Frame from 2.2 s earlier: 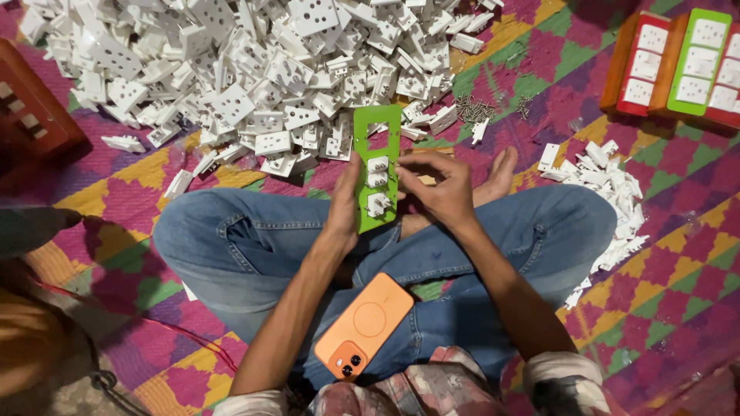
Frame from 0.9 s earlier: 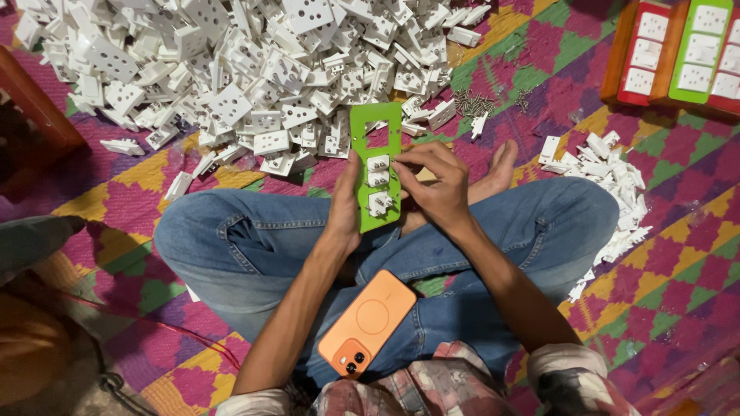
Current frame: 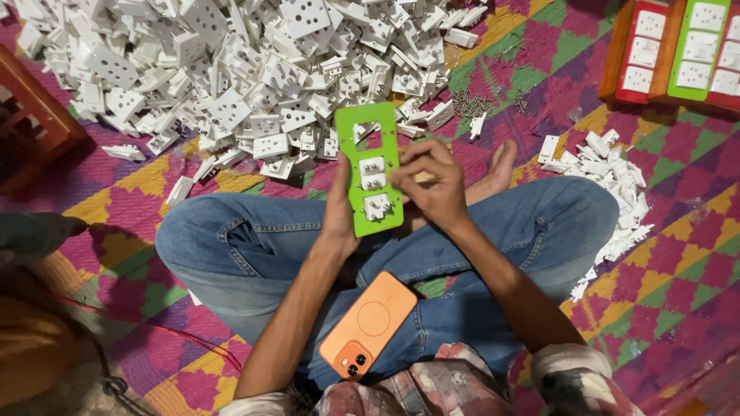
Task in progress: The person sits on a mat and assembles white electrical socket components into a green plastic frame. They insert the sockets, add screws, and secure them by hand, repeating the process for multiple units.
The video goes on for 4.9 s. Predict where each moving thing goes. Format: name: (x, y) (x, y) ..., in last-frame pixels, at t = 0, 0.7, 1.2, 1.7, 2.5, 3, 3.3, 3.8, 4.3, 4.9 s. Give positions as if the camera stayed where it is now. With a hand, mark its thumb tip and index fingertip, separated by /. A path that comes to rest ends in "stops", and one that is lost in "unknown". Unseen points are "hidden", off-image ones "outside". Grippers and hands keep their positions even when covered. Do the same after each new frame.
green plastic frame with white sockets: (370, 169) (360, 164) (358, 163) (358, 162) (380, 155) (369, 170) (367, 178) (369, 179) stops
left hand: (336, 157)/(385, 157) (323, 155)/(379, 151) (322, 154)/(378, 151) (321, 155)/(373, 146) (365, 164)/(358, 139) (378, 168)/(361, 147) (375, 168)/(361, 152) stops
right hand: (390, 180)/(396, 170) (382, 209)/(388, 167) (381, 208)/(388, 162) (379, 208)/(384, 165) (394, 182)/(394, 148) (392, 194)/(390, 153) (453, 117)/(455, 110) (468, 108)/(471, 101) (469, 109)/(471, 103) (474, 110)/(478, 108)

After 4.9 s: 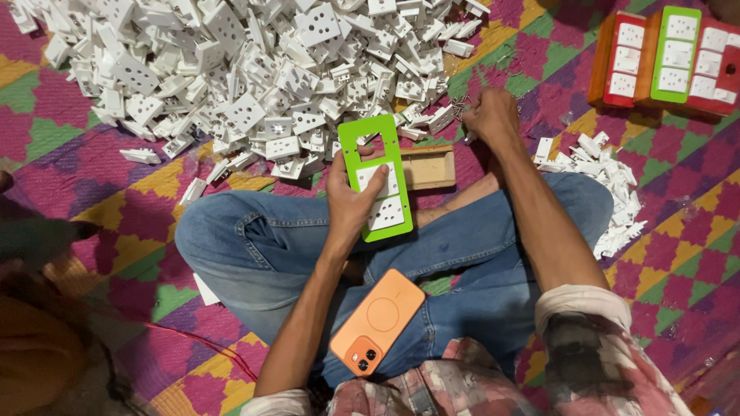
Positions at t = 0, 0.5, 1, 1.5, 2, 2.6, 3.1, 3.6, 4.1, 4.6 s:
green plastic frame with white sockets: (376, 178) (380, 178) (388, 178) (389, 178) (385, 179) (385, 182) (371, 162) (404, 158) (449, 191) (400, 139)
small metal screw: hidden (434, 170) (410, 177) (404, 176) (400, 176) (398, 176) hidden hidden hidden hidden
left hand: (387, 165)/(370, 149) (391, 170)/(375, 152) (398, 172)/(384, 155) (400, 174)/(387, 152) (398, 172)/(385, 155) (398, 170)/(386, 153) (377, 157)/(358, 139) (425, 188)/(413, 141) (444, 227)/(435, 171) (384, 164)/(391, 145)
right hand: (473, 114)/(476, 112) (439, 170)/(438, 161) (413, 182)/(420, 163) (410, 181)/(419, 162) (406, 181)/(408, 150) (404, 178)/(408, 160) (404, 177)/(398, 172) (441, 152)/(427, 151) (461, 155)/(446, 164) (538, 92)/(542, 85)

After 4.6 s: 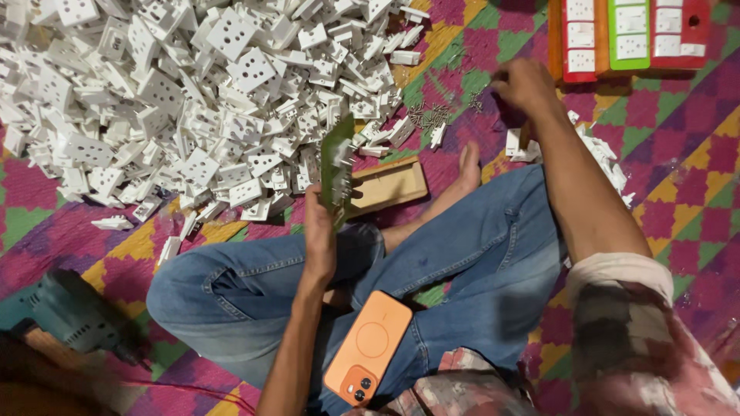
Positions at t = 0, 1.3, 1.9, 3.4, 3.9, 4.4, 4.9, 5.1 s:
green plastic frame with white sockets: (338, 171) (318, 182) (341, 184) (337, 183) (323, 182) stops
left hand: (321, 203)/(334, 176) (284, 200)/(337, 177) (305, 201)/(348, 189) (304, 202)/(348, 188) (293, 201)/(330, 182) stops
right hand: (491, 81)/(494, 72) (408, 155)/(410, 145) (361, 201)/(359, 190) (354, 214)/(361, 185) (356, 220)/(355, 195) stops

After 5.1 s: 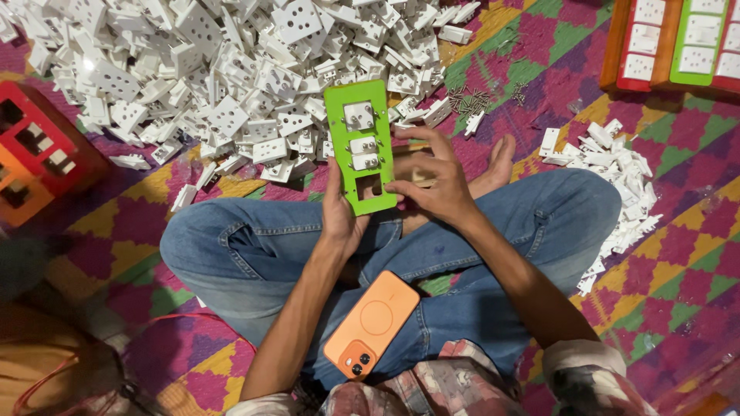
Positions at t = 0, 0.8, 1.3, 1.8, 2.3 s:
green plastic frame with white sockets: (361, 147) (360, 145) (367, 147) (366, 145) (395, 135)
left hand: (329, 161)/(366, 148) (328, 160)/(364, 148) (333, 160)/(371, 151) (331, 159)/(372, 150) (388, 175)/(366, 144)
right hand: (390, 188)/(393, 166) (388, 185)/(394, 159) (387, 186)/(393, 160) (387, 185)/(393, 161) (416, 158)/(409, 136)

